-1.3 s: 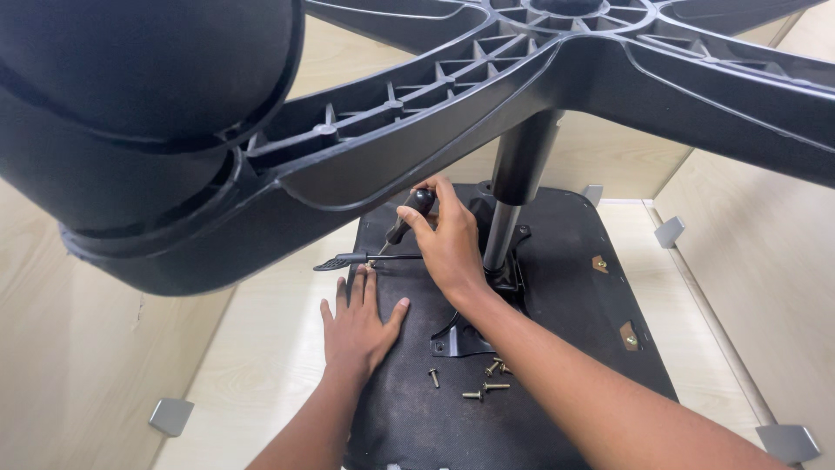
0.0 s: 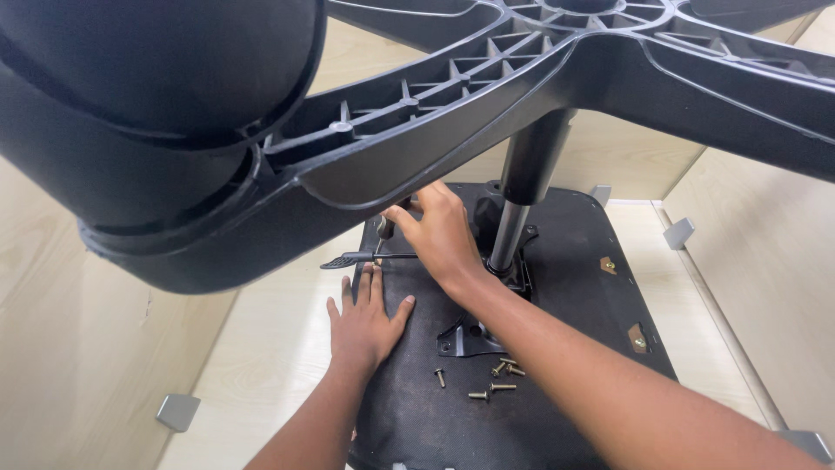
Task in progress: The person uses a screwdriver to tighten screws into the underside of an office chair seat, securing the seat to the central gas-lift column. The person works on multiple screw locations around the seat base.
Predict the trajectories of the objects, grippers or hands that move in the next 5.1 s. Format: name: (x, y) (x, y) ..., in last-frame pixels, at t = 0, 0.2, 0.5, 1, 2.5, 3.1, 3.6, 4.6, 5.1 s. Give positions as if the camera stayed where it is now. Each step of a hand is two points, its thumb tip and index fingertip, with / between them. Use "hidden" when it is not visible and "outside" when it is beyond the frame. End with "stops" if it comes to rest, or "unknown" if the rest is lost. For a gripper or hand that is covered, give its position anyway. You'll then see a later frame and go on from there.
left hand: (411, 299)/(372, 264) (410, 300)/(375, 271) (416, 311)/(384, 282) stops
right hand: (385, 206)/(390, 187) (380, 204)/(387, 191) (386, 199)/(390, 192) (392, 197)/(402, 189) (406, 197)/(410, 186) (411, 194)/(412, 185) (403, 203)/(405, 187) (397, 187)/(399, 175) (394, 188)/(396, 179)

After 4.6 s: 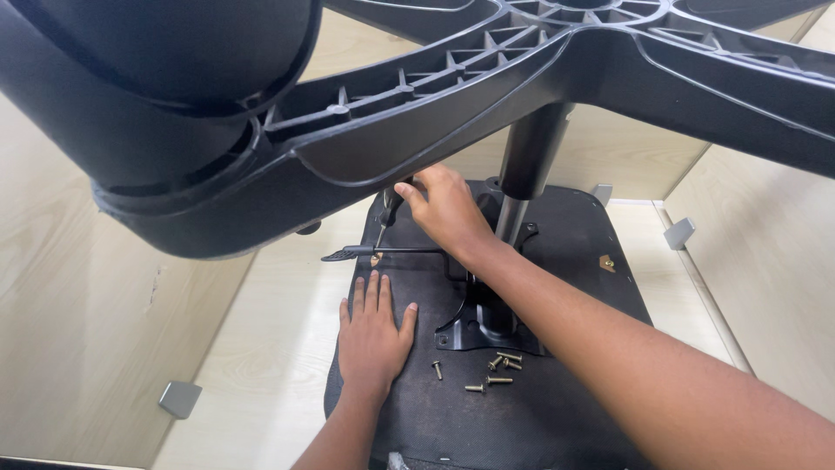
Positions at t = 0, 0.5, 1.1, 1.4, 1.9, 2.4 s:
right hand: (396, 183)/(398, 171) (393, 183)/(395, 175) (384, 190)/(386, 180) (383, 191)/(389, 185) (396, 192)/(403, 177) (404, 199)/(412, 172)

